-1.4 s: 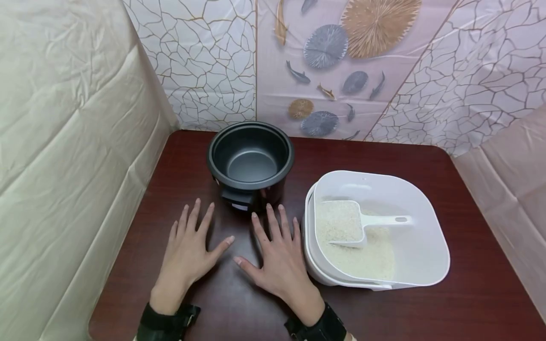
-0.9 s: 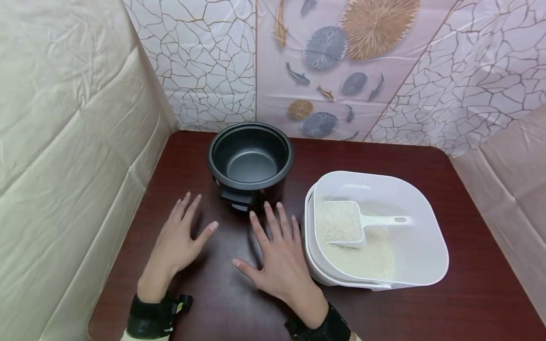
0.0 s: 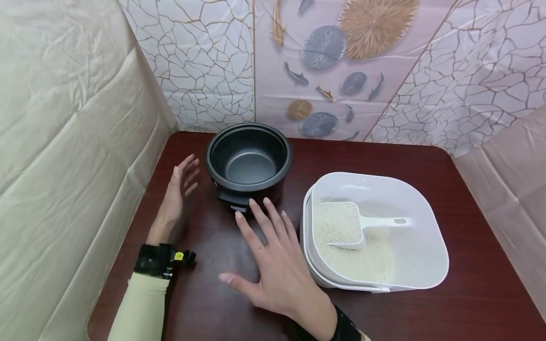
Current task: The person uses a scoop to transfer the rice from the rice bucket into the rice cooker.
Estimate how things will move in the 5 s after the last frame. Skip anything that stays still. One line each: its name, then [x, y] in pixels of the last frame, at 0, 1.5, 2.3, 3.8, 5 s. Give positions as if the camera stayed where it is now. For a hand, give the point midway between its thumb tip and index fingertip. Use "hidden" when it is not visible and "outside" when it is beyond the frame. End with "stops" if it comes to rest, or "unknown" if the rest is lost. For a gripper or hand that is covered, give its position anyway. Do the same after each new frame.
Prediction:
left hand: [194, 159] [222, 147] [223, 152] [220, 153] [222, 156]
right hand: [236, 242] [316, 215] [370, 195] [363, 221] [375, 228]

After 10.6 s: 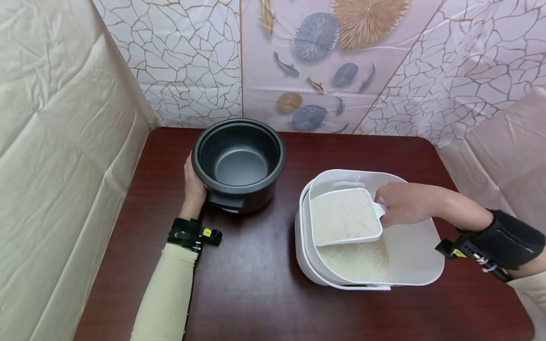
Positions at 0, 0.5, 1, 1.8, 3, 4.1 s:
white plastic rice scoop: [352, 216] [355, 212] [358, 212] [365, 205] [370, 197] [348, 148]
right hand: [385, 222] [390, 221] [395, 220] [398, 216] [402, 209] [379, 169]

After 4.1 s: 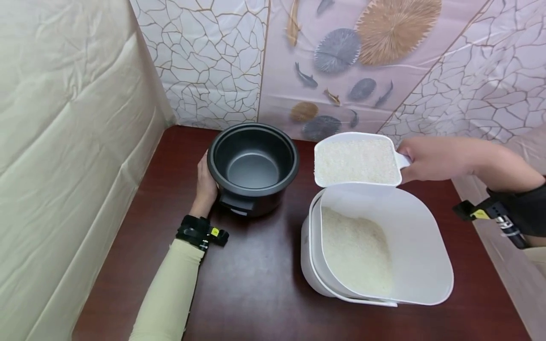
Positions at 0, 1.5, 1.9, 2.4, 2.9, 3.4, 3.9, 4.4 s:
white plastic rice scoop: [364, 161] [277, 140] [275, 142] [267, 144] [263, 152] [264, 156] stops
right hand: [394, 184] [315, 151] [310, 153] [306, 152] [300, 156] [299, 160] stops

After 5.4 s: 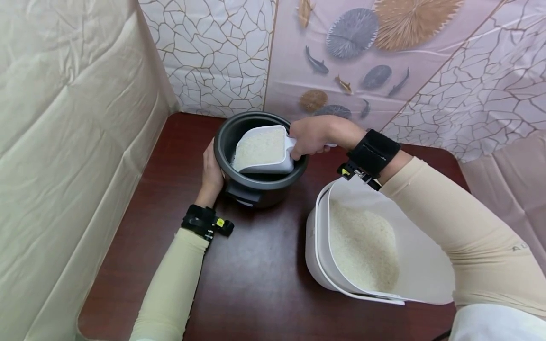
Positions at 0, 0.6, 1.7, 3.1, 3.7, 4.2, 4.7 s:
white plastic rice scoop: [270, 150] [272, 150] [271, 149] [274, 146] [277, 142] [283, 135] [295, 132]
right hand: [305, 153] [305, 153] [303, 153] [305, 147] [307, 143] [314, 137] [325, 131]

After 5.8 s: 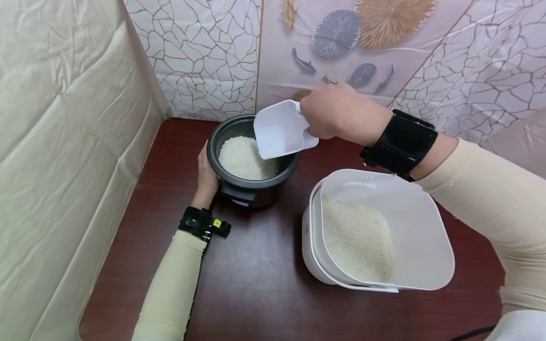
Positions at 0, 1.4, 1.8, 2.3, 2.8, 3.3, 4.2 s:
white plastic rice scoop: [288, 128] [361, 150] [391, 182] [393, 205] [373, 210] [365, 213] [353, 218]
right hand: [316, 123] [397, 171] [424, 203] [424, 222] [406, 220] [395, 216] [378, 223]

